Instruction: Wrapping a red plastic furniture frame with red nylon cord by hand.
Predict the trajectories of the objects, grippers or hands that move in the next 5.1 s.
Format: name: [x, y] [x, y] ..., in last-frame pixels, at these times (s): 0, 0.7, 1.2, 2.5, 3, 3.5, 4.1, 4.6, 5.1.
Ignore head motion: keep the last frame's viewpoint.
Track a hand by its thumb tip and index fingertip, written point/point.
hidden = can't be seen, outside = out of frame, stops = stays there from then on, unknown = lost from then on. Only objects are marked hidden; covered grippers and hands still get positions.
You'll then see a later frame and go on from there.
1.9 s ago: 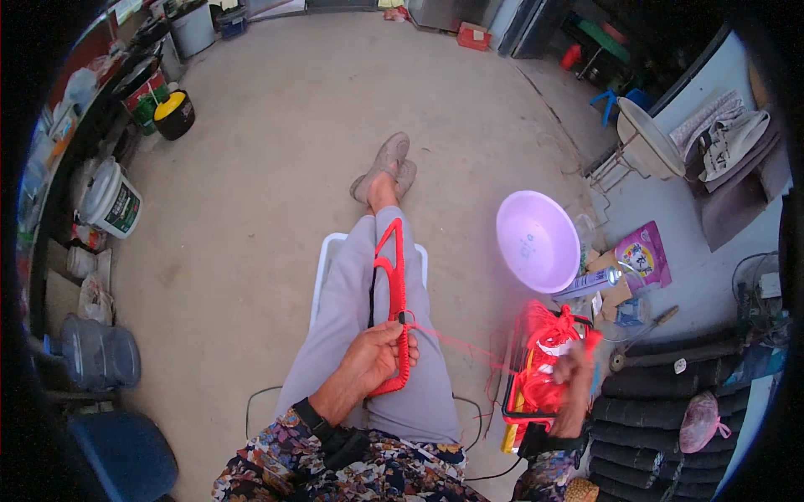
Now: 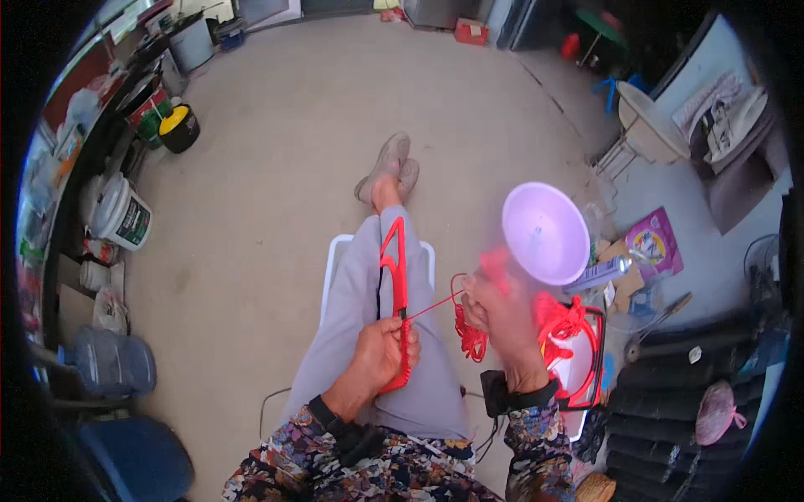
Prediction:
bundle of red nylon cord: [482, 305] [438, 329] [401, 324] [455, 324] [550, 332] [440, 328] [454, 323] [456, 345] [439, 289]
left hand: [399, 322]/[408, 329] [376, 306]/[379, 312] [390, 318]/[383, 320] [383, 270]/[386, 280] [393, 316]/[402, 317] [400, 321]/[414, 326] [406, 320]/[424, 325] [407, 320]/[418, 331] [381, 293]/[384, 285]
right hand: [473, 282]/[479, 294] [437, 339]/[445, 327] [401, 327]/[408, 320] [456, 315]/[443, 301] [554, 349]/[557, 349] [429, 325]/[427, 328] [442, 319]/[447, 326] [455, 323]/[471, 336] [441, 303]/[443, 252]

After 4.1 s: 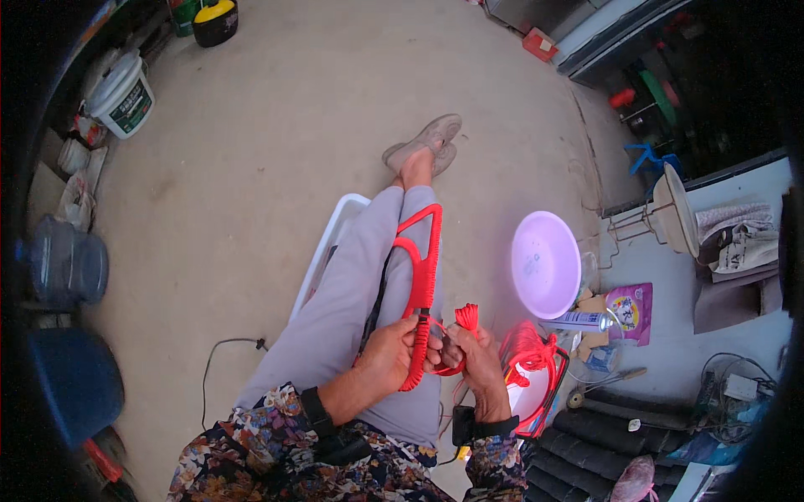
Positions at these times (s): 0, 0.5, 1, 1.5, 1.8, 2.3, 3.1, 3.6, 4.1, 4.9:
bundle of red nylon cord: [462, 336] [462, 360] [460, 298] [428, 282] [425, 280] [431, 308] [530, 350] [477, 346] [470, 348] [512, 325]
left hand: [413, 317]/[430, 328] [414, 317]/[423, 332] [405, 285]/[409, 277] [402, 313]/[398, 311] [410, 326]/[403, 327] [410, 318]/[415, 322] [422, 313]/[428, 319] [419, 320]/[424, 325] [421, 317]/[426, 322] [410, 312]/[419, 321]
right hand: [452, 328]/[454, 336] [469, 340]/[478, 355] [457, 312]/[478, 261] [434, 322]/[437, 314] [420, 344]/[420, 332] [456, 319]/[446, 317] [536, 337]/[532, 344] [479, 324]/[482, 342] [454, 341]/[454, 352] [502, 311]/[511, 326]

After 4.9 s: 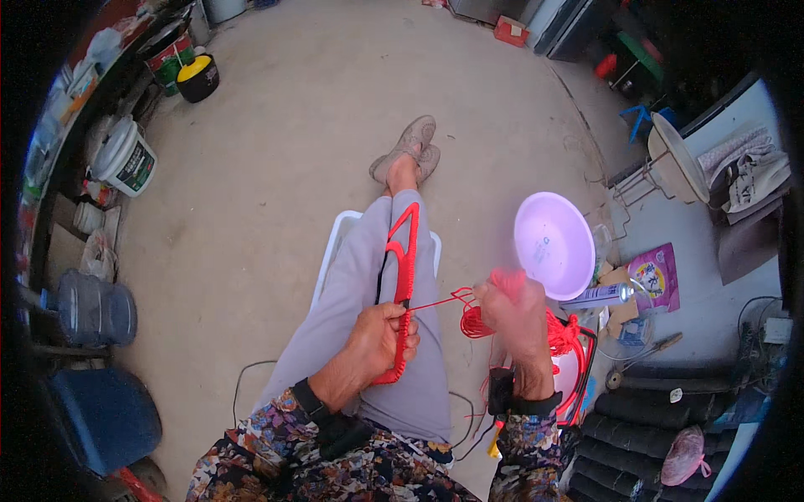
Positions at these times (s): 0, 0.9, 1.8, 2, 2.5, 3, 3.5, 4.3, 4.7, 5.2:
bundle of red nylon cord: [492, 302] [436, 345] [407, 303] [427, 292] [553, 331] [446, 334] [459, 337] [405, 266] [416, 283] [415, 282]
left hand: [401, 308]/[411, 315] [383, 306]/[378, 307] [389, 285]/[383, 285] [385, 280]/[381, 283] [401, 308]/[415, 316] [404, 307]/[421, 313] [409, 312]/[420, 324] [380, 276]/[380, 266] [399, 318]/[395, 317] [407, 326]/[410, 325]
right hand: [478, 289]/[492, 304] [412, 349]/[415, 339] [401, 301]/[402, 285] [429, 285]/[425, 283] [558, 329]/[558, 335] [428, 322]/[429, 332] [451, 321]/[458, 332] [425, 280]/[435, 257] [424, 333]/[422, 325] [417, 328]/[414, 321]

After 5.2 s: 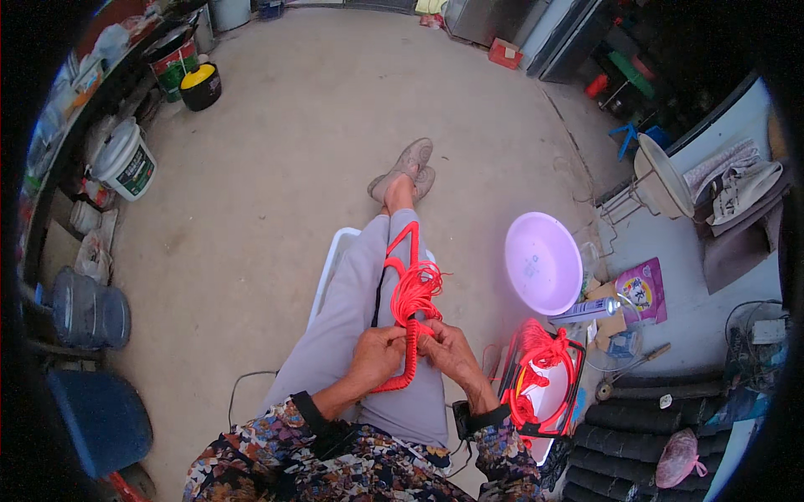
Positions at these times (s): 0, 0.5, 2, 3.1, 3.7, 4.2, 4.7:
bundle of red nylon cord: [413, 296] [425, 311] [435, 336] [496, 311] [583, 284] [430, 359] [426, 342]
left hand: [406, 337]/[409, 337] [413, 324]/[424, 335] [411, 322]/[421, 325] [409, 316]/[403, 304] [392, 282]/[401, 297] [376, 299]/[379, 311] [393, 315]/[396, 321]
right hand: [416, 338]/[413, 333] [459, 307]/[451, 304] [414, 338]/[413, 342] [476, 304]/[489, 318] [617, 264]/[607, 272] [419, 362]/[425, 347] [392, 337]/[407, 330]

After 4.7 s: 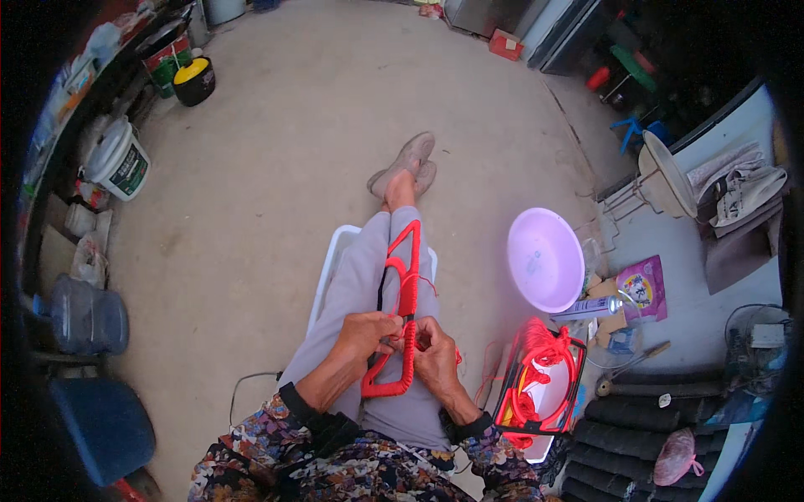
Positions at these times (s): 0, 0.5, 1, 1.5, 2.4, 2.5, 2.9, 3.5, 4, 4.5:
bundle of red nylon cord: [430, 345] [405, 309] [565, 326] [477, 347] [506, 363] [507, 363] [506, 351] [408, 283] [421, 292] [398, 297]
left hand: [396, 318]/[399, 324] [385, 290]/[394, 297] [381, 301]/[397, 317] [408, 320]/[422, 327] [413, 321]/[423, 331] [413, 321]/[424, 331] [410, 320]/[421, 329] [405, 286]/[407, 278] [408, 332]/[403, 334] [406, 339]/[409, 346]
right hand: [395, 340]/[410, 333] [408, 306]/[410, 300] [599, 302]/[590, 317] [479, 334]/[475, 328] [522, 343]/[527, 358] [522, 345]/[528, 358] [507, 334]/[508, 339] [420, 287]/[423, 266] [426, 337]/[418, 332] [422, 338]/[416, 336]

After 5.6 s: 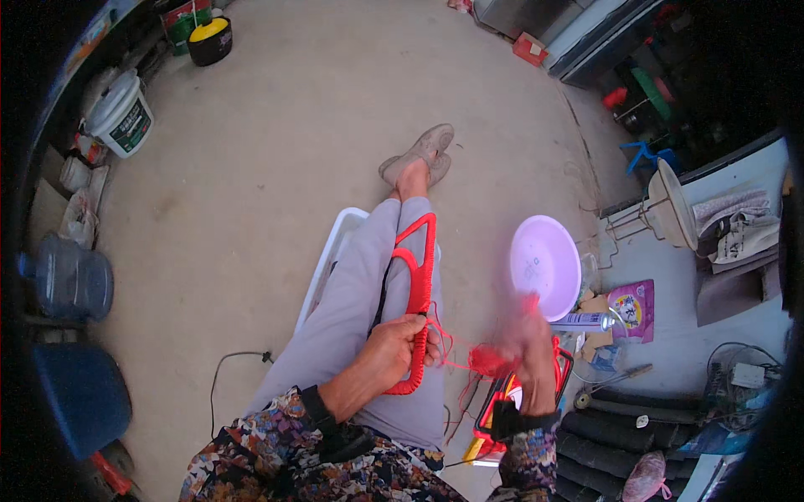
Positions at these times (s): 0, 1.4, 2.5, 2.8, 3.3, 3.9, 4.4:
bundle of red nylon cord: [509, 339] [450, 359] [525, 322] [547, 343] [554, 325] [433, 349] [420, 327]
left hand: [420, 318]/[432, 327] [415, 323]/[424, 323] [418, 311]/[433, 317] [420, 312]/[429, 321] [415, 305]/[418, 294] [393, 309]/[391, 318] [403, 318]/[396, 326]
right hand: [522, 312]/[513, 308] [431, 352]/[435, 364] [498, 306]/[507, 326] [532, 331]/[543, 352] [541, 316]/[551, 338] [429, 351]/[435, 339] [409, 330]/[423, 315]

